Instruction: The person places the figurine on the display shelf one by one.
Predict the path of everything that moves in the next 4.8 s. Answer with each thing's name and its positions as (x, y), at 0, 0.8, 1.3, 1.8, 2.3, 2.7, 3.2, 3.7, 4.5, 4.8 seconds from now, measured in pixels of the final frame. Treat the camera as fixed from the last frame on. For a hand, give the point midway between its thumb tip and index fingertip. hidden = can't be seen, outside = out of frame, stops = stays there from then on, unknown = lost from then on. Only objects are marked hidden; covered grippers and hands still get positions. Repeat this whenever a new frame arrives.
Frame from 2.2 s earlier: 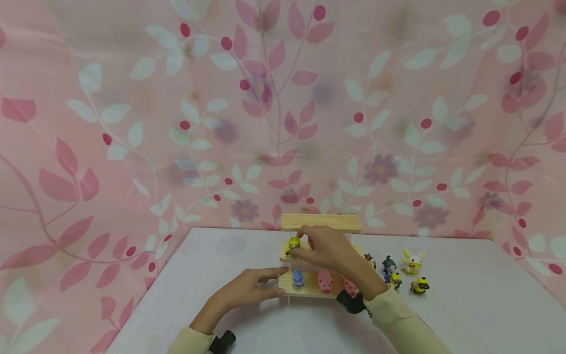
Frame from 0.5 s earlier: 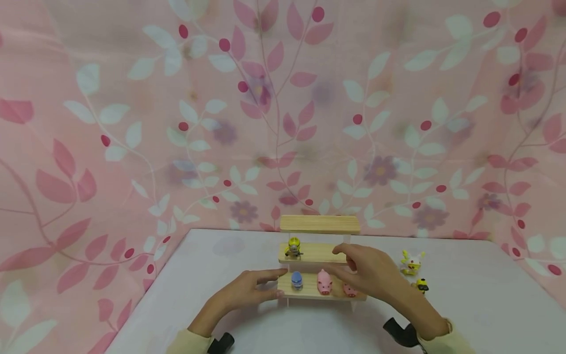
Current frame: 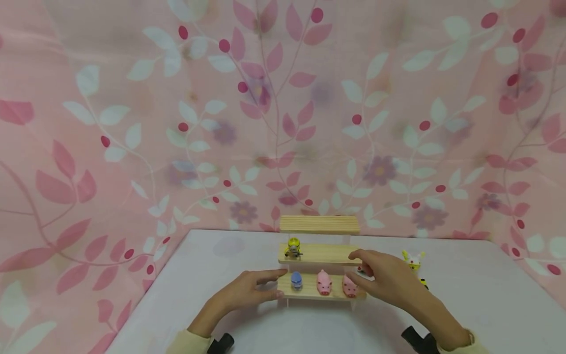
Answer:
yellow minion figurine with blue cape: (393, 281) (393, 281) (393, 281) (392, 280) (393, 280) (393, 281) (394, 280) (391, 275) (374, 259) (361, 254)
right hand: (348, 270) (371, 278) (383, 280) (389, 284) (392, 285) (392, 287) (392, 286) (390, 280) (373, 265) (360, 259)

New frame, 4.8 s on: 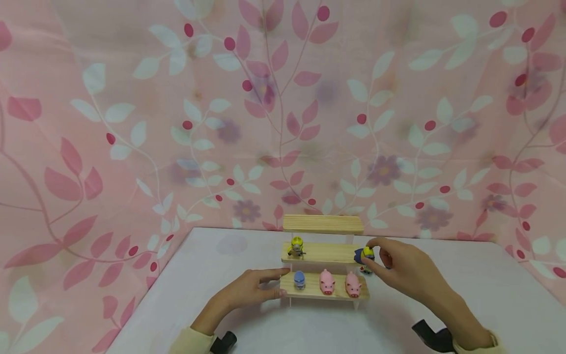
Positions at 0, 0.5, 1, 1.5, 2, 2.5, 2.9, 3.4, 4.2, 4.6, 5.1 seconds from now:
yellow minion figurine with blue cape: (365, 255) (346, 245) (333, 242) (326, 245) (325, 247) stops
right hand: (364, 260) (345, 250) (331, 245) (324, 247) (322, 248) (321, 248) (321, 248) (322, 249) (342, 256) (355, 261) (368, 270)

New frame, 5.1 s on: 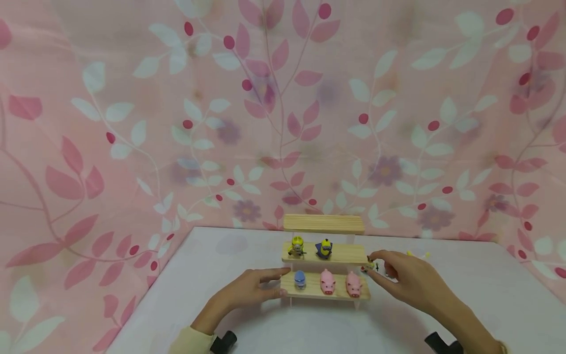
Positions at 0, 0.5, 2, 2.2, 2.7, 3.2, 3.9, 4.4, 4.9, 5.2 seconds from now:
yellow minion figurine with black mask: (425, 288) (425, 288) (425, 288) (424, 288) (424, 288) (423, 286) (414, 278) (403, 269) (389, 257) (380, 251)
right hand: (368, 270) (386, 279) (421, 290) (421, 292) (422, 292) (420, 292) (410, 281) (399, 272) (387, 261) (378, 255)

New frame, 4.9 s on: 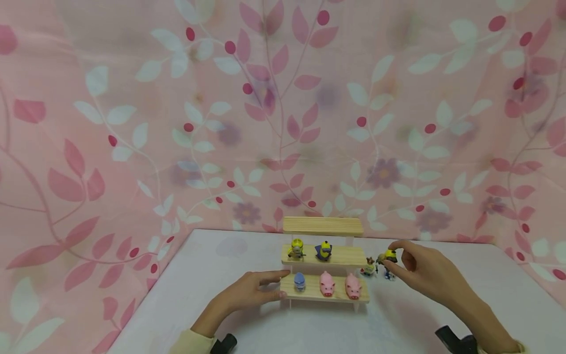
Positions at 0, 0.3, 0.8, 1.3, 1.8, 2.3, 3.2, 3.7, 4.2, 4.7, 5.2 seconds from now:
yellow minion figurine with black mask: (388, 258) (379, 252) (367, 247) (357, 247) (352, 248) stops
right hand: (386, 262) (377, 256) (365, 250) (355, 249) (350, 249) (348, 249) (362, 255) (370, 260) (370, 263) stops

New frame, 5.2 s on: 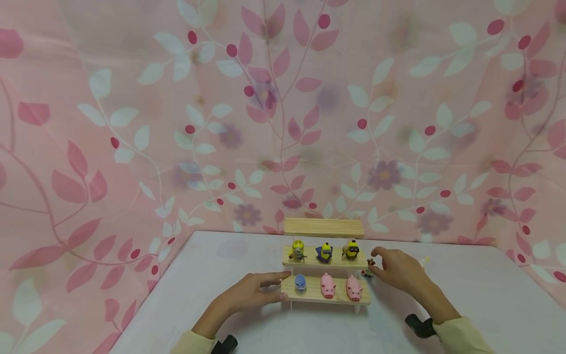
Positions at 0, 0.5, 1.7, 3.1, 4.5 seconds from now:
cream figurine with brown hat: (370, 269) (370, 269) (377, 263) (348, 238) (299, 218)
right hand: (370, 266) (370, 268) (375, 260) (346, 238) (297, 215)

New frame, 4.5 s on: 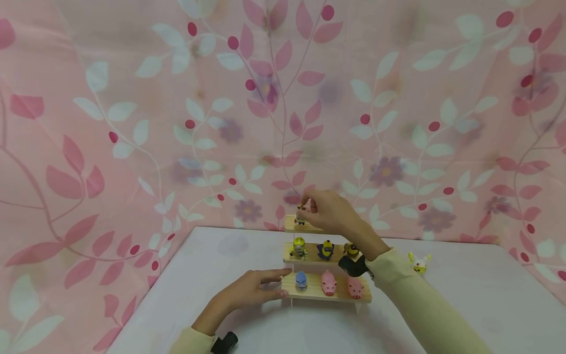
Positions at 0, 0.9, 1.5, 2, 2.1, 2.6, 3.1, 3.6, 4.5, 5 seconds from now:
right hand: (298, 212) (294, 214) (298, 212) (310, 220) (313, 225) (328, 238) (345, 248) (368, 252) (388, 264) (393, 265)

